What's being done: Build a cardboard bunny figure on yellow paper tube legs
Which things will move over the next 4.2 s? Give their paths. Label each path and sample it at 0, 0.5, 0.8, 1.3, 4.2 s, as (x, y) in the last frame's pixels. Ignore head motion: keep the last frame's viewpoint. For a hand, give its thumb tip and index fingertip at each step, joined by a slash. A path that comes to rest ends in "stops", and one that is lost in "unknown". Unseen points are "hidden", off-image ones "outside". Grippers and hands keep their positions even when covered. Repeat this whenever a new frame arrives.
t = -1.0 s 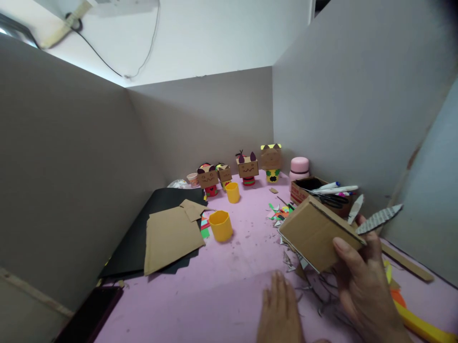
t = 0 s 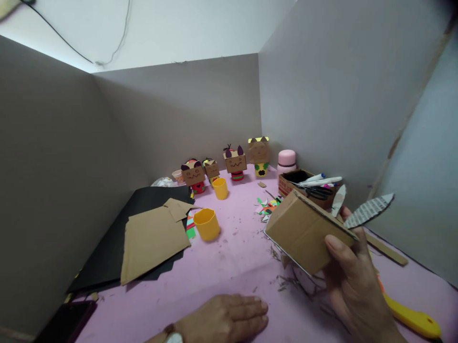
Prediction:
cardboard bunny head: (308, 232) (304, 232) (302, 231) (300, 231) (221, 207)
right hand: (325, 234)/(337, 211) (320, 231)/(338, 206) (315, 232)/(341, 205) (313, 233)/(339, 207) (208, 224)/(211, 221)

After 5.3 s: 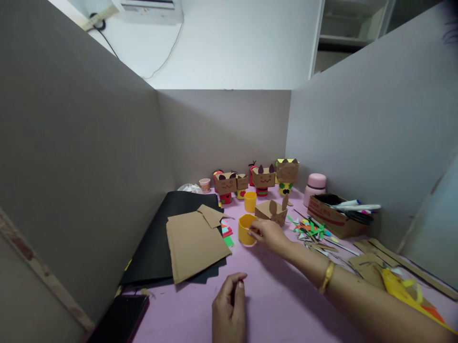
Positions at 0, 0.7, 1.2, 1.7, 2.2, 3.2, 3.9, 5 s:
yellow paper tube: (250, 201) (250, 198) (240, 250) (256, 276) (256, 286) (267, 293) (269, 309) (268, 291)
right hand: (248, 234)/(251, 234) (232, 199)/(235, 195) (264, 296)/(252, 284) (273, 294)/(266, 292) (272, 303)/(266, 312) (281, 287)/(283, 305) (278, 281)/(284, 314) (281, 290)/(275, 310)

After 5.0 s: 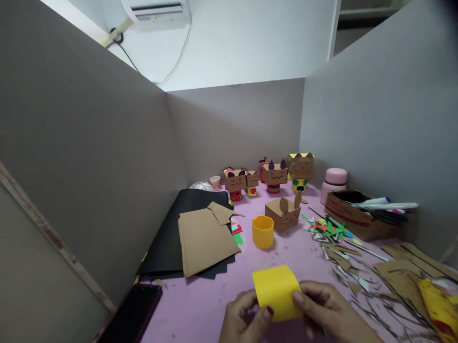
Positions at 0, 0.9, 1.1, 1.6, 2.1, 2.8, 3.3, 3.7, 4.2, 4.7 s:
yellow paper tube: (278, 293) (269, 296) (276, 303) (274, 301) (272, 286) (293, 330) outside outside outside outside
right hand: (289, 294)/(283, 314) (284, 316)/(281, 325) (287, 305)/(286, 326) (288, 306)/(297, 334) (291, 314)/(284, 322) outside unknown

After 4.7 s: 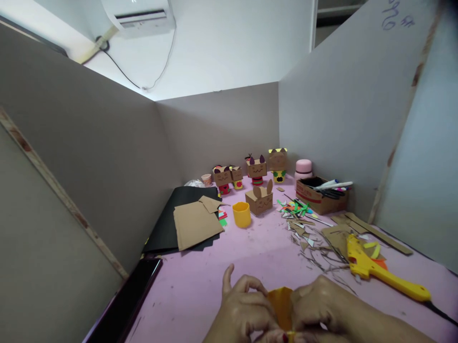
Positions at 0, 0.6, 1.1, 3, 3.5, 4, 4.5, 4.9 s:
yellow paper tube: (242, 214) (242, 214) (242, 214) (242, 214) (242, 214) (242, 214) (241, 220) (279, 285)
yellow paper tube: (281, 313) (280, 317) (274, 312) (264, 305) (257, 290) (231, 263) (214, 244) (216, 243)
left hand: (284, 342)/(271, 342) outside outside unknown
right hand: (286, 340)/outside (286, 342)/outside outside (272, 299)/(270, 307) (254, 298)/(253, 304) (248, 224)/(244, 217) (244, 220)/(247, 226) (295, 294)/(298, 301)

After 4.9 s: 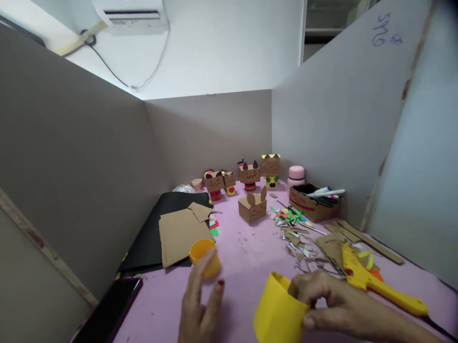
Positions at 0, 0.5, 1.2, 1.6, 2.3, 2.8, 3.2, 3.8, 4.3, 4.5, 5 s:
yellow paper tube: (279, 310) outside outside outside outside outside outside outside outside outside outside
left hand: (218, 279)/(211, 253) outside outside outside outside outside outside outside outside outside outside
right hand: (300, 325)/(302, 331) outside outside outside outside outside outside outside outside outside outside

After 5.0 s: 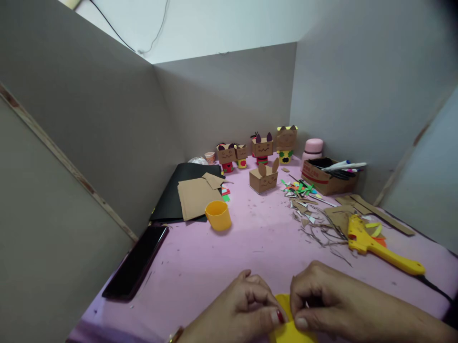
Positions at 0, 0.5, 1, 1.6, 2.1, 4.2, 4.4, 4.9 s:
yellow paper tube: (288, 324) (284, 319) (283, 317) (283, 307) (286, 317) (270, 283) (270, 288) (257, 237)
left hand: (290, 326)/(285, 334) (282, 323)/(284, 329) (283, 326)/(279, 330) (268, 276)/(274, 266) (273, 294)/(263, 311) (268, 305)/(255, 298) (260, 299)/(250, 297) (212, 227)/(203, 217)
right hand: (298, 326)/(300, 333) (293, 327)/(291, 331) (289, 327)/(292, 338) (279, 272)/(285, 280) (288, 299)/(292, 311) (284, 299)/(287, 295) (277, 296)/(279, 291) (263, 235)/(267, 244)

